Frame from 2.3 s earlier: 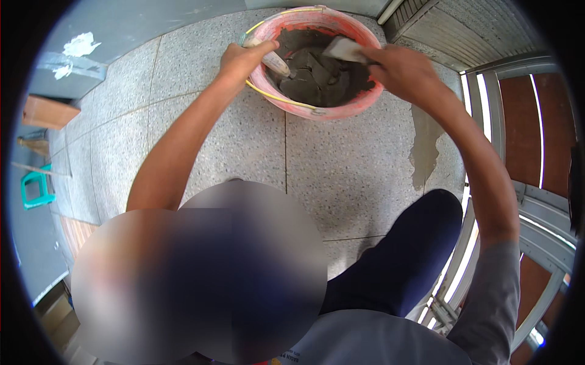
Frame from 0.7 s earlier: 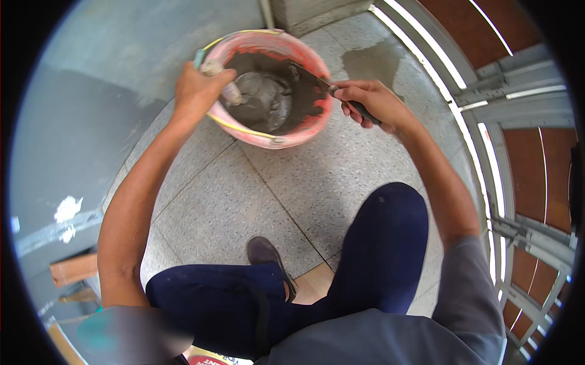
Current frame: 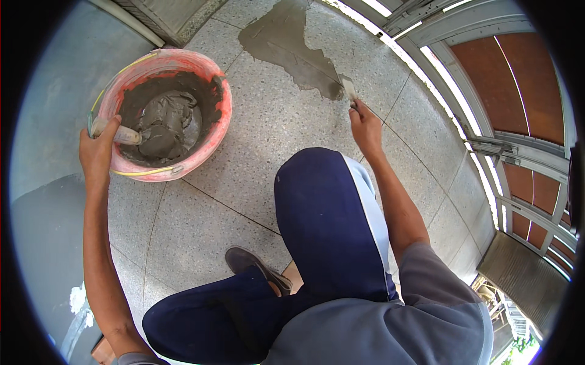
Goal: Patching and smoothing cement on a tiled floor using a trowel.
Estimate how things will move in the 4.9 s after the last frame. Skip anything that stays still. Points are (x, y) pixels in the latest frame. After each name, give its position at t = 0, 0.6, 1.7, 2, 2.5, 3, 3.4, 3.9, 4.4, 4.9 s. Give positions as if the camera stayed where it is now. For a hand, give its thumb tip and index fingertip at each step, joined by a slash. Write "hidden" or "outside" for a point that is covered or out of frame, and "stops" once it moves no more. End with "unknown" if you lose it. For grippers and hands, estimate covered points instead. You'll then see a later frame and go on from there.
pink cement bucket: (163, 115) (162, 115) (157, 115) (149, 112) (145, 115) (151, 110) (159, 108) (152, 111) (157, 111) (149, 113)
black-handled metal putty knife: (350, 92) (362, 99) (359, 107) (350, 81) (388, 113) (392, 120) (376, 100) (373, 116) (334, 78) (384, 116)
trowel with pale wooden handle: (126, 136) (124, 135) (117, 135) (114, 132) (110, 136) (113, 125) (119, 120) (112, 126) (118, 126) (112, 130)
left hand: (116, 118)/(101, 126) (116, 116)/(102, 124) (106, 116)/(96, 123) (100, 115)/(102, 120) (96, 119)/(98, 121) (103, 104)/(97, 110) (114, 97)/(99, 102) (103, 107)/(96, 111) (110, 107)/(99, 111) (102, 112)/(99, 115)
right hand: (352, 108)/(355, 96) (370, 114)/(367, 106) (373, 124)/(366, 118) (365, 93)/(359, 84) (396, 132)/(393, 122) (399, 136)/(396, 127) (386, 114)/(379, 104) (385, 133)/(379, 120) (349, 81)/(337, 76) (402, 126)/(393, 116)

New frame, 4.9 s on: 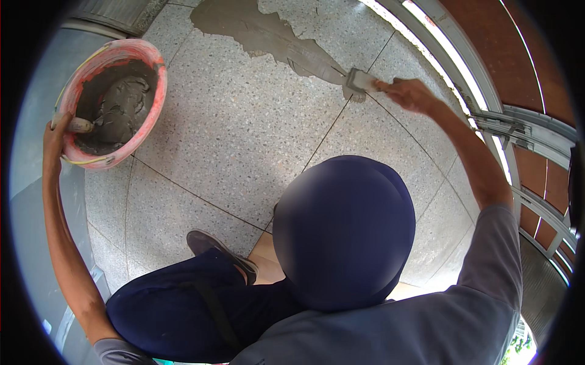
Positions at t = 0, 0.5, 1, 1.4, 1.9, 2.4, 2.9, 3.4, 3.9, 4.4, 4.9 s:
pink cement bucket: (112, 103) (117, 100) (117, 98) (115, 98) (120, 96) (115, 100) (117, 98) (117, 100) (122, 98) (120, 97) (124, 92)
black-handled metal putty knife: (365, 82) (318, 58) (338, 78) (342, 82) (288, 31) (349, 68) (381, 75) (373, 76) (347, 88) (332, 103) (362, 88)
trowel with pale wooden handle: (80, 125) (81, 120) (82, 118) (79, 118) (85, 116) (81, 121) (83, 120) (82, 119) (83, 114) (81, 113) (86, 105)
left hand: (68, 112)/(70, 114) (72, 104)/(66, 109) (69, 105)/(69, 108) (69, 106)/(68, 108) (76, 100)/(70, 105) (70, 109)/(66, 113) (72, 105)/(67, 110) (73, 104)/(66, 109) (76, 100)/(68, 101) (73, 96)/(66, 98) (80, 87)/(71, 85)
right hand: (386, 93)/(376, 82) (342, 64)/(326, 56) (341, 102)/(344, 84) (345, 104)/(348, 95) (303, 33)/(295, 31) (370, 78)/(357, 64) (400, 85)/(385, 74) (389, 84)/(374, 75) (357, 103)/(356, 100) (332, 126)/(339, 115) (360, 103)/(362, 103)

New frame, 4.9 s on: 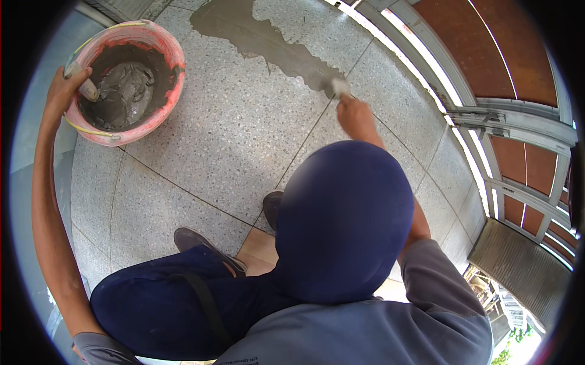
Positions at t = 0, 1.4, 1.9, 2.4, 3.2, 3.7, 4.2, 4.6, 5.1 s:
pink cement bucket: (124, 83) (133, 82) (126, 85) (124, 84) (119, 87) (115, 88) (115, 88) (118, 85) (113, 89)
black-handled metal putty knife: (341, 89) (211, 65) (340, 93) (347, 94) (317, 111) (329, 110) (326, 108) (321, 106) (331, 110)
trowel with pale wooden handle: (88, 89) (106, 79) (88, 88) (88, 89) (83, 96) (79, 100) (80, 101) (82, 97) (78, 103)
left hand: (87, 68)/(77, 68) (109, 57)/(91, 45) (89, 67)/(78, 68) (87, 68)/(76, 71) (80, 76)/(71, 81) (75, 82)/(66, 88) (75, 83)/(68, 88) (78, 77)/(71, 84) (73, 85)/(69, 91)
right hand: (340, 102)/(342, 102) (223, 62)/(211, 66) (336, 113)/(344, 99) (351, 110)/(350, 107) (319, 131)/(323, 119) (333, 122)/(335, 116) (331, 120)/(333, 117) (324, 122)/(327, 117) (338, 124)/(337, 120)

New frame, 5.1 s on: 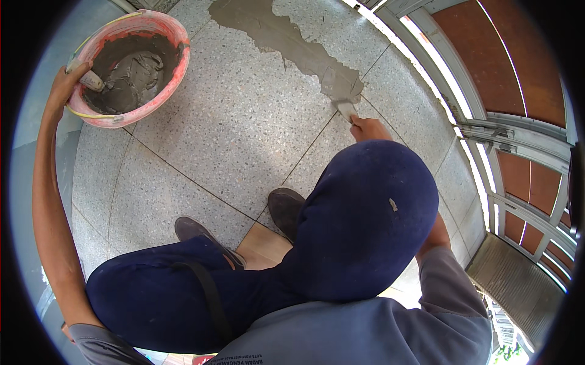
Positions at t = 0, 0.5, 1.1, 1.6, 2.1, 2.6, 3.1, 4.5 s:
black-handled metal putty knife: (348, 111) (335, 93) (336, 74) (364, 86) (366, 96) (351, 76) (321, 69) (221, 4)
left hand: (88, 62)/(83, 67) (93, 55)/(88, 62) (91, 59)/(83, 68) (89, 59)/(85, 67) (90, 59)/(83, 65) (96, 54)/(88, 61) (91, 58)/(84, 65) (99, 54)/(89, 60)
right hand: (354, 126)/(353, 122) (337, 110)/(339, 102) (343, 84)/(341, 85) (369, 98)/(367, 97) (371, 109)/(371, 107) (356, 91)/(355, 88) (327, 86)/(324, 82) (230, 6)/(230, 4)

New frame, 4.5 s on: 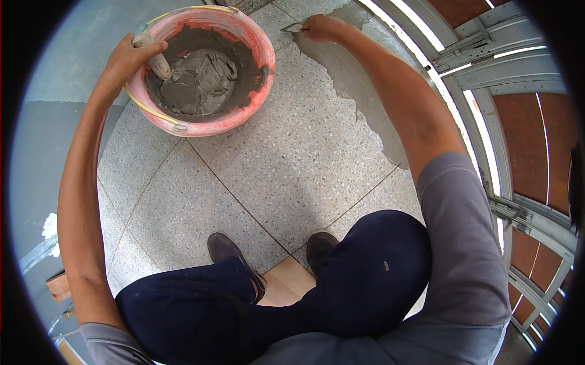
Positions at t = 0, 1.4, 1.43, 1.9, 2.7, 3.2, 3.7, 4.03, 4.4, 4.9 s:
pink cement bucket: (200, 71) (202, 65) (189, 75) (192, 70) (193, 70) (194, 72) (198, 68) (188, 77) (191, 72) (191, 71)
black-handled metal putty knife: (296, 28) (374, 64) (363, 74) (358, 72) (350, 84) (333, 73) (343, 21) (346, 79) (350, 84) (334, 41)
trowel with pale wooden handle: (158, 64) (158, 54) (147, 66) (150, 63) (151, 64) (151, 66) (157, 62) (147, 72) (150, 68) (149, 67)
left hand: (163, 43)/(146, 45) (163, 33)/(148, 37) (158, 35)/(145, 39) (155, 41)/(142, 45) (153, 43)/(141, 49) (154, 43)/(143, 49) (159, 40)/(146, 45) (149, 49)/(140, 55) stops
right hand: (306, 34)/(304, 30) (381, 71)/(379, 67) (382, 82)/(380, 77) (362, 90)/(363, 82) (354, 97)/(356, 100) (336, 85)/(339, 91) (344, 26)/(349, 33) (355, 82)/(353, 84) (357, 100)/(357, 93) (343, 48)/(339, 45)

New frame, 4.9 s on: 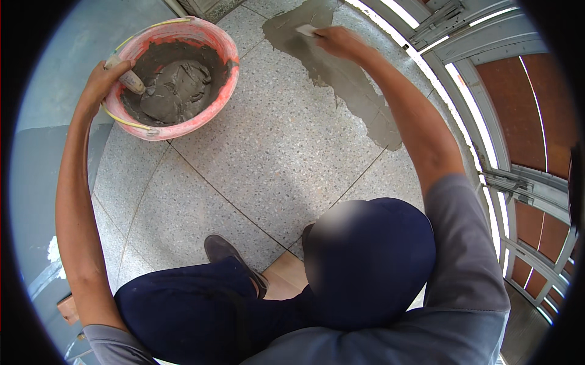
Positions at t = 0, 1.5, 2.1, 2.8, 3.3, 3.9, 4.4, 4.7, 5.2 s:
pink cement bucket: (171, 79) (167, 77) (175, 73) (214, 77) (259, 106) (268, 109) (261, 107) (256, 105) (249, 103)
black-handled metal putty knife: (309, 32) (404, 134) (384, 159) (378, 140) (286, 103) (272, 94) (362, 113) (415, 129) (410, 144)
trowel with pale wooden handle: (131, 80) (127, 81) (134, 78) (167, 62) (222, 81) (232, 82) (216, 81) (212, 80) (206, 80)
left hand: (130, 60)/(123, 67) (124, 60)/(120, 67) (133, 58)/(132, 66) (176, 41)/(167, 41) (238, 63)/(208, 39) (248, 65)/(223, 38) (229, 61)/(209, 47) (222, 59)/(204, 47) (215, 61)/(196, 49)
right hand: (318, 38)/(315, 35) (407, 154)/(410, 138) (387, 171)/(389, 167) (385, 167)/(386, 148) (305, 120)/(305, 119) (287, 115)/(287, 116) (375, 139)/(368, 115) (419, 146)/(417, 134) (418, 156)/(415, 150)

